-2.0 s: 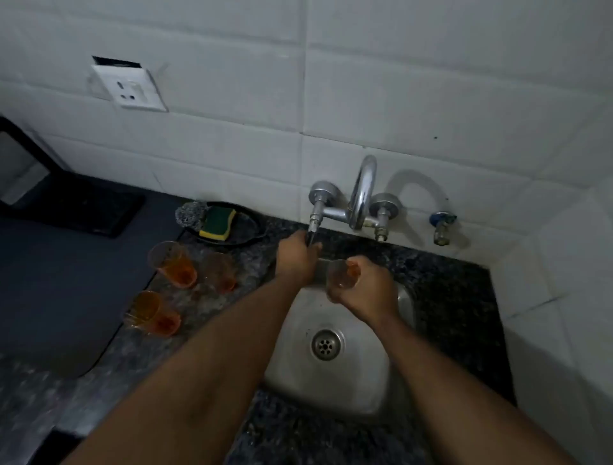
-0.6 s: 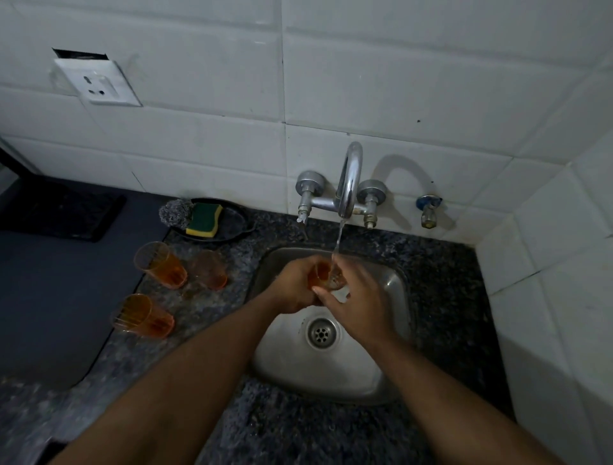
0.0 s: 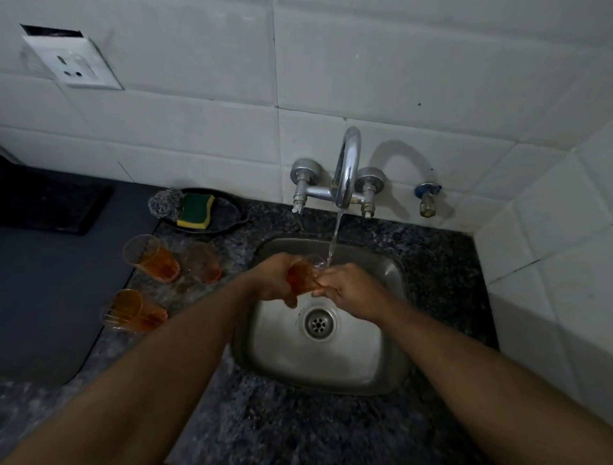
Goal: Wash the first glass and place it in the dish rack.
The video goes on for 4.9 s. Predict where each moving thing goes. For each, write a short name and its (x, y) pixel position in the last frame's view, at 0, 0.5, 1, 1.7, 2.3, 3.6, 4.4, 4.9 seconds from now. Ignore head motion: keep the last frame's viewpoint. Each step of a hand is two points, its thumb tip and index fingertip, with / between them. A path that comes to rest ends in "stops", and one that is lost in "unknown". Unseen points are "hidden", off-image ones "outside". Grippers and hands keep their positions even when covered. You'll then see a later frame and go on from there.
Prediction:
clear drinking glass: (306, 277) (311, 262) (314, 272) (313, 264) (312, 270) (323, 274) (306, 275) (310, 273)
left hand: (293, 306)/(306, 272) (320, 283)/(316, 255) (311, 301)/(320, 272) (316, 288)/(321, 261) (311, 304)/(323, 271) (321, 301)/(329, 274) (298, 262)/(305, 273) (309, 251)/(312, 274)
right hand: (314, 291)/(316, 292) (311, 276)/(313, 281) (318, 291)/(321, 294) (306, 283)/(318, 288) (316, 260)/(324, 261) (331, 262)/(330, 266) (315, 288)/(312, 277) (310, 290)/(317, 290)

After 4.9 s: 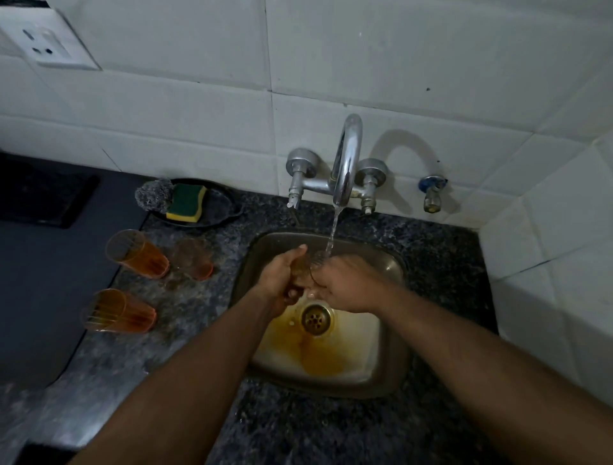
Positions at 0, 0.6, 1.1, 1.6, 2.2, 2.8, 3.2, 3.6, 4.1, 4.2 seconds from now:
clear drinking glass: (306, 272) (312, 262) (314, 261) (308, 261) (311, 285) (311, 277) (310, 280) (316, 267) (326, 273) (325, 290)
left hand: (305, 248)/(308, 273) (302, 248)/(308, 255) (306, 241)/(313, 252) (303, 246)/(311, 255) (315, 272)/(316, 290) (307, 262)/(316, 278) (306, 269)/(321, 276) (307, 261)/(329, 265) (315, 248)/(334, 258) (318, 251)/(336, 262)
right hand: (306, 291)/(313, 291) (303, 276)/(303, 281) (301, 269)/(306, 282) (295, 276)/(301, 285) (311, 300)/(331, 287) (307, 290)/(326, 280) (310, 290)/(310, 276) (305, 289)/(323, 244) (317, 291)/(323, 255) (319, 296)/(318, 264)

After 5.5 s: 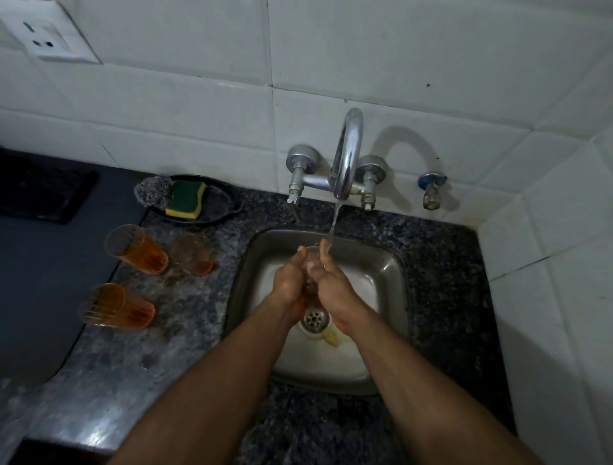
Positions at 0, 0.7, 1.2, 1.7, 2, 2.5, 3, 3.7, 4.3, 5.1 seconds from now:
clear drinking glass: (312, 270) (311, 269) (327, 274) (323, 267) (312, 272) (310, 276) (314, 274) (323, 273) (331, 266) (325, 267)
left hand: (305, 250)/(327, 261) (315, 237)/(322, 250) (327, 252)/(337, 261) (313, 252)/(328, 267) (308, 253)/(317, 265) (303, 267)/(318, 273) (309, 265)/(325, 272) (320, 257)/(327, 266) (321, 243)/(330, 256) (312, 243)/(323, 251)
right hand: (311, 260)/(316, 239) (312, 266)/(308, 245) (331, 262)/(329, 254) (315, 251)/(321, 255) (326, 244)/(322, 262) (323, 235)/(320, 264) (331, 248)/(317, 256) (319, 261)/(320, 263) (336, 245)/(331, 262) (313, 265)/(318, 259)

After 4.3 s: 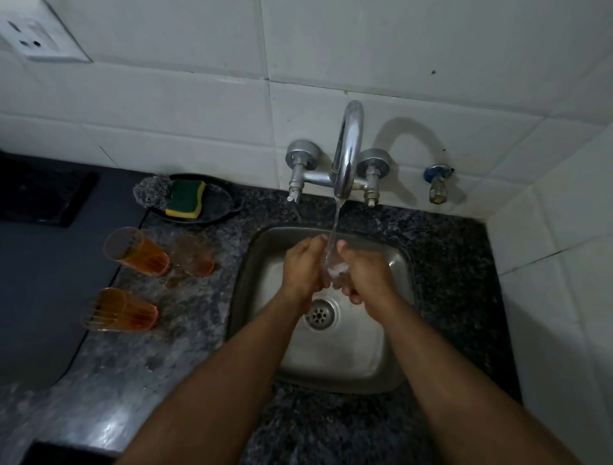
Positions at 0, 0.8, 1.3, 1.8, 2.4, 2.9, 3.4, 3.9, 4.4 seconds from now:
clear drinking glass: (333, 265) (328, 266) (319, 261) (325, 261) (317, 264) (320, 265) (340, 300) (338, 297) (320, 282)
thin metal tap handle: (295, 208) (295, 208) (295, 208) (295, 208) (295, 208) (294, 198) (293, 192) stops
left hand: (323, 242)/(332, 254) (314, 242)/(325, 250) (313, 231)/(315, 244) (312, 227)/(338, 242) (303, 229)/(331, 252) (298, 204)/(288, 202) (285, 205)/(286, 198) stops
right hand: (339, 243)/(333, 261) (314, 265)/(320, 258) (309, 269)/(315, 237) (326, 256)/(334, 240) (305, 271)/(324, 239) (306, 287)/(326, 244) (319, 306)/(332, 295) (316, 302)/(337, 297) (317, 289)/(331, 284)

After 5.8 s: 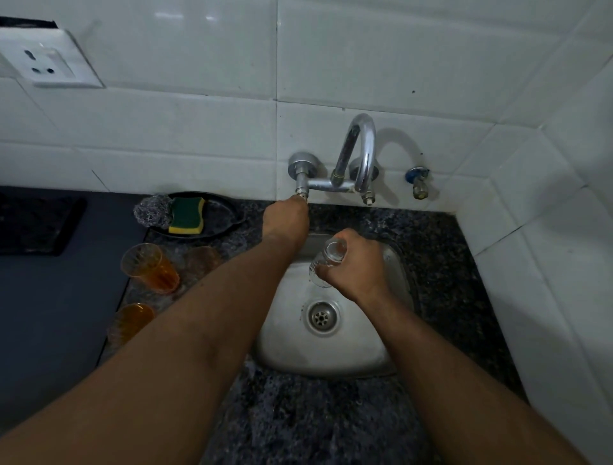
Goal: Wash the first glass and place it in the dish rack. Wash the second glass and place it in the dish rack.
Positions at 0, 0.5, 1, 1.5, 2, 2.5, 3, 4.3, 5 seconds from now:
clear drinking glass: (328, 262) (328, 269) (167, 268) outside outside outside outside (8, 195) (8, 195)
thin metal tap handle: (300, 198) (301, 214) stops
left hand: (297, 210)/(292, 207) (301, 233)/(292, 232) (107, 258)/(107, 266) outside outside (9, 276)/outside (8, 276)/outside (152, 423)/(144, 421) (226, 356)/(195, 306)
right hand: (318, 268)/(332, 246) (317, 274)/(333, 255) (139, 282)/(164, 243) outside outside outside outside (171, 344)/(177, 320) (190, 283)/(210, 239)

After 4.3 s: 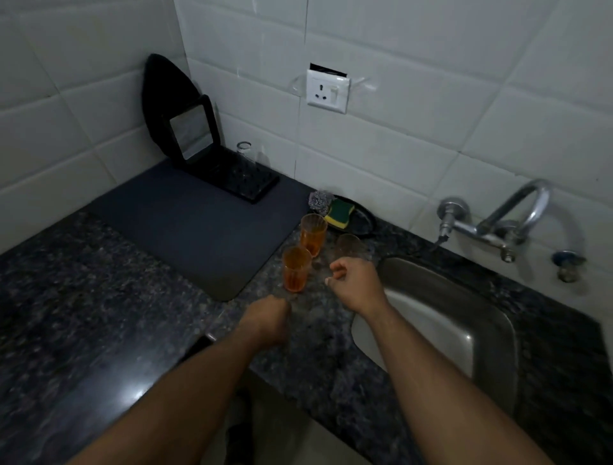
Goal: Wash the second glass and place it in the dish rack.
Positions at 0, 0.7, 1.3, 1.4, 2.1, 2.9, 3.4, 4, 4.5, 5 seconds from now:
clear drinking glass: (350, 249) (348, 250) (388, 266) (405, 269) (479, 279) (469, 277) (458, 274) (454, 272) (449, 284) (451, 280)
thin metal tap handle: (438, 244) (438, 244) (438, 244) (438, 244) (445, 235) (451, 239) stops
left hand: (284, 327)/(279, 323) (334, 320)/(326, 274) (350, 285)/(346, 281) (372, 273)/(363, 272) (450, 238)/(439, 249) (450, 289)/(464, 268) (441, 290)/(463, 275) (454, 294)/(458, 272) (440, 305)/(456, 286) (439, 302)/(457, 285)
right hand: (324, 279)/(330, 268) (338, 253)/(361, 231) (374, 266)/(396, 254) (395, 270)/(417, 257) (468, 279)/(486, 266) (457, 281)/(474, 264) (465, 292)/(459, 286) (455, 281)/(453, 280) (458, 295)/(459, 298) (452, 294)/(456, 300)

